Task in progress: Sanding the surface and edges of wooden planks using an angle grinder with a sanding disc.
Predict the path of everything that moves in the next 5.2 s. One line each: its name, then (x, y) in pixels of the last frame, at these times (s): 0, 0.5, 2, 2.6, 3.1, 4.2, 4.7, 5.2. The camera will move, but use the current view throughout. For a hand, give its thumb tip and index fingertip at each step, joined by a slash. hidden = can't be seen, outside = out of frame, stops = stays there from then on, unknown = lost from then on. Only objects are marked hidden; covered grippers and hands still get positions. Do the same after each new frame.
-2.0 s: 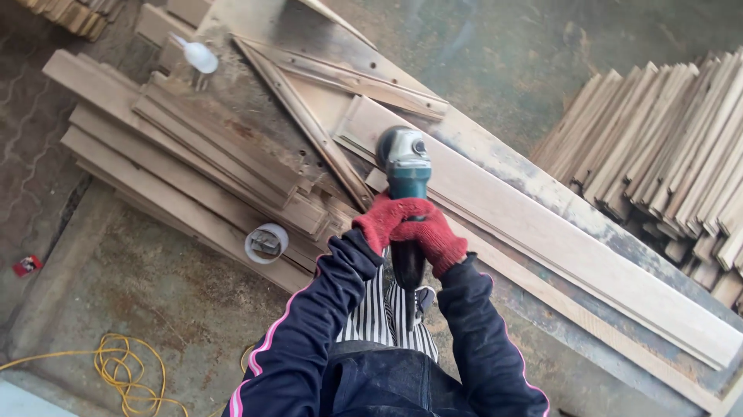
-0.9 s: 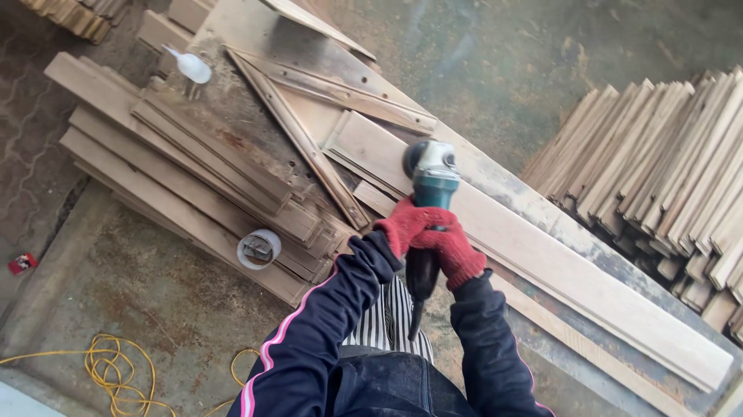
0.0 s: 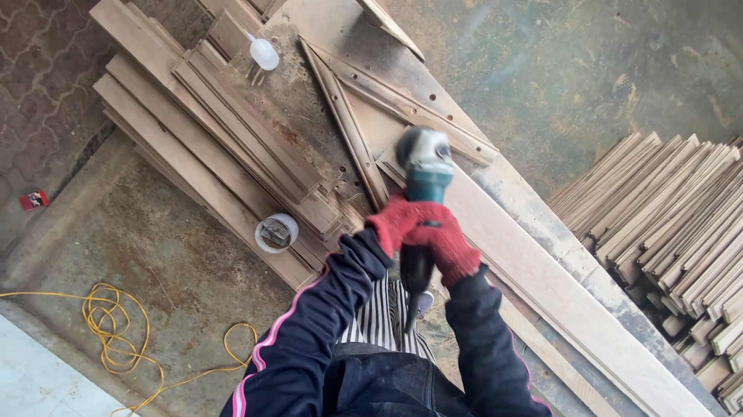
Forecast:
teal angle grinder with sanding disc: (425, 197) (499, 257) (443, 210) (562, 320) (455, 228) (472, 250) (520, 288) (497, 278)
left hand: (445, 219)/(436, 204) (510, 292)/(502, 268) (466, 236)/(456, 222) (557, 347)/(554, 330) (459, 265)/(454, 242) (474, 272)/(467, 253) (519, 313)/(513, 300) (512, 302)/(494, 279)
right hand: (401, 243)/(403, 227) (469, 296)/(472, 284) (422, 256)/(422, 239) (520, 346)/(528, 337) (433, 273)/(435, 257) (448, 295)/(452, 282) (489, 326)/(492, 313) (468, 319)/(470, 305)

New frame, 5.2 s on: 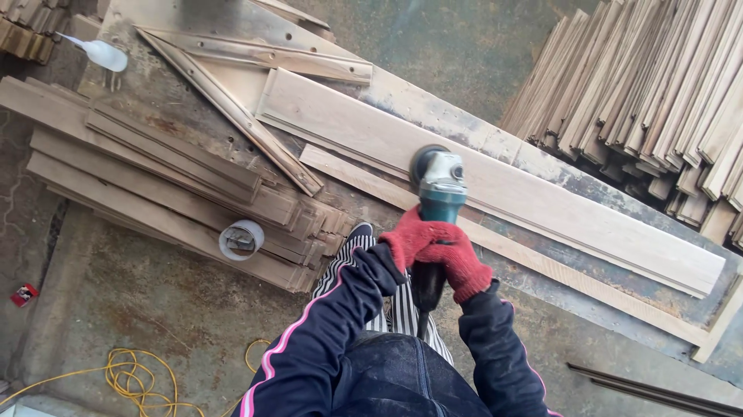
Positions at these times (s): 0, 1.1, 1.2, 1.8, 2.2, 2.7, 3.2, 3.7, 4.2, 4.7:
teal angle grinder with sanding disc: (439, 212) (486, 221) (471, 215) (306, 132) (365, 165) (295, 128) (362, 164) (342, 151) (550, 279) (474, 224)
left hand: (465, 231)/(446, 214) (507, 244)/(484, 223) (487, 239)/(475, 220) (338, 163)/(335, 143) (394, 184)/(385, 172) (334, 164)/(329, 141) (386, 179)/(377, 168) (359, 166)/(359, 148) (564, 297)/(550, 273) (496, 231)/(481, 214)
right hand: (413, 262)/(415, 248) (457, 269)/(459, 255) (444, 263)/(447, 249) (287, 186)/(286, 168) (343, 215)/(343, 199) (281, 180)/(281, 157) (339, 210)/(340, 193) (326, 194)/(344, 153) (520, 305)/(529, 293) (468, 282)/(468, 270)

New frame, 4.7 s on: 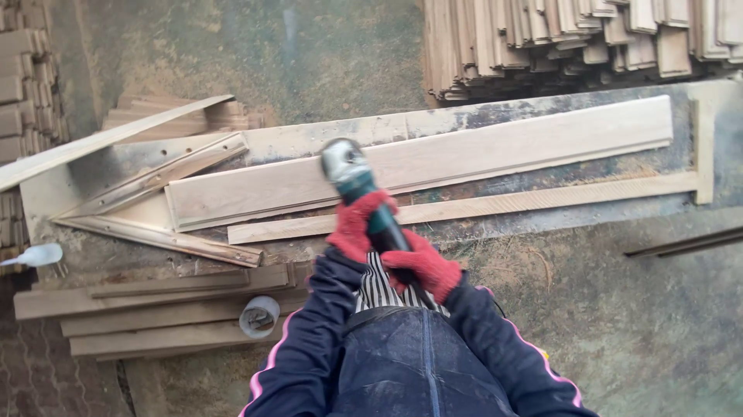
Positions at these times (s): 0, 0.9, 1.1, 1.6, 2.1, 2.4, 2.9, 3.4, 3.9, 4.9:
teal angle grinder with sanding disc: (366, 203) (358, 207) (365, 204) (328, 209) (351, 211) (271, 221) (399, 206) (216, 224) (309, 205) (289, 204)
left hand: (390, 195)/(377, 186) (388, 203)/(372, 196) (392, 199)/(378, 192) (358, 204)/(344, 195) (375, 213)/(363, 200) (296, 210)/(285, 206) (422, 206)/(407, 189) (235, 206)/(231, 207) (326, 200)/(319, 191) (311, 198)/(304, 191)
right hand: (380, 257)/(385, 243) (359, 266)/(370, 246) (363, 264)/(375, 245) (331, 271)/(343, 250) (338, 275)/(351, 257) (285, 285)/(296, 258) (383, 268)/(391, 255) (227, 285)/(242, 256) (304, 268)/(319, 253) (288, 270)/(301, 254)

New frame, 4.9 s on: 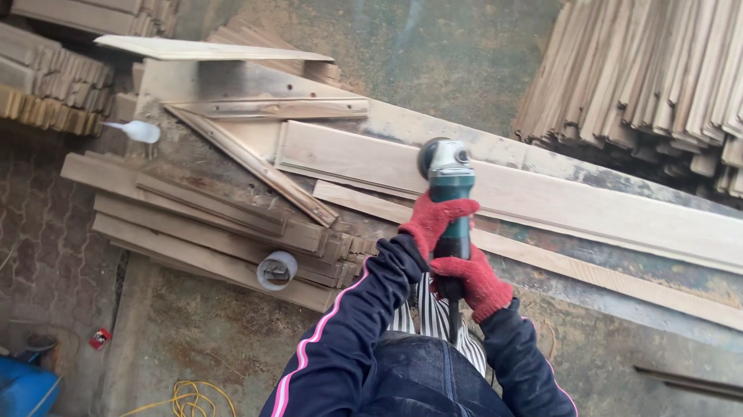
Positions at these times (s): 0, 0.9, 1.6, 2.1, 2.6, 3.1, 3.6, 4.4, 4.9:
teal angle grinder with sanding disc: (450, 204) (447, 201) (448, 202) (310, 173) (498, 219) (580, 250) (360, 194) (523, 233) (454, 221)
left hand: (476, 208)/(459, 196) (472, 207)/(459, 192) (473, 205)/(457, 191) (330, 159)/(325, 161) (521, 226)/(507, 208) (617, 265)/(589, 239) (384, 186)/(371, 179) (551, 244)/(531, 221) (479, 219)/(463, 206)
right hand: (430, 264)/(439, 254) (428, 263)/(436, 252) (426, 261)/(432, 253) (310, 229)/(324, 214) (473, 275)/(479, 267) (542, 300)/(540, 292) (355, 252)/(367, 239) (490, 289)/(489, 284) (447, 281)/(450, 268)

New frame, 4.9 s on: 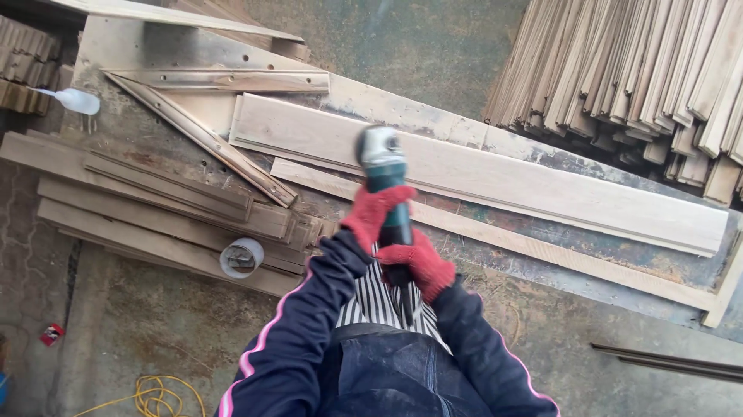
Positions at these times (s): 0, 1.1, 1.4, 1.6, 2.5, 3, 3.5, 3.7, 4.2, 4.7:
teal angle grinder with sanding disc: (389, 193) (421, 199) (511, 230) (454, 211) (262, 156) (528, 230) (464, 197) (390, 173) (256, 150) (464, 189)
left hand: (414, 191)/(401, 180) (446, 204)/(432, 191) (537, 242)/(510, 221) (481, 222)/(463, 205) (288, 148)/(281, 151) (555, 241)/(535, 220) (493, 205)/(470, 188) (414, 174)/(398, 163) (279, 136)/(278, 144) (486, 191)/(470, 175)
right hand: (379, 253)/(385, 242) (402, 260)/(410, 252) (468, 280)/(471, 275) (426, 271)/(431, 264) (262, 222)/(279, 207) (489, 278)/(488, 272) (437, 256)/(440, 249) (373, 235)/(380, 227) (261, 211)/(274, 199) (448, 249)/(450, 242)

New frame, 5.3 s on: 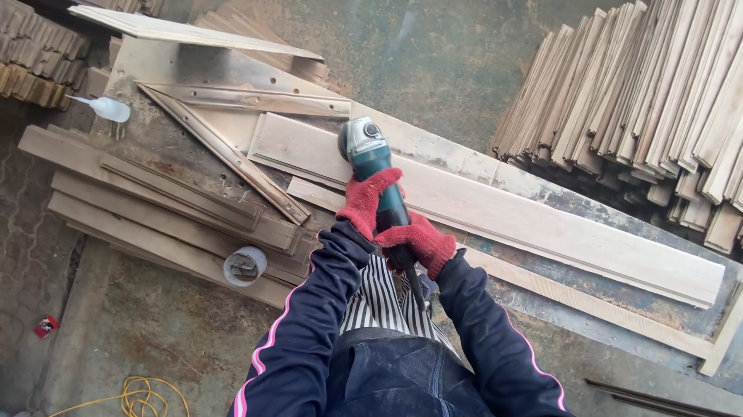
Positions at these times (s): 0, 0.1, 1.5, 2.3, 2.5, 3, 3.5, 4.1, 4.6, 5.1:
teal angle grinder with sanding disc: (377, 182) (395, 182) (330, 210) (419, 240) (394, 224) (429, 222) (406, 224) (279, 190) (343, 223) (319, 198)
left hand: (406, 172)/(386, 169) (426, 177)/(404, 170) (347, 200)/(338, 190) (425, 239)/(422, 219) (411, 229)/(408, 219) (449, 228)/(443, 210) (418, 230)/(413, 213) (308, 182)/(296, 181) (366, 221)/(354, 207) (344, 192)/(332, 191)
right hand: (382, 240)/(386, 230) (395, 242)/(397, 233) (328, 275)/(338, 263) (414, 298)/(408, 295) (388, 288)/(388, 278) (418, 285)/(415, 271) (401, 289)/(399, 280) (283, 253)/(298, 240) (333, 288)/(345, 276) (312, 261)/(326, 247)

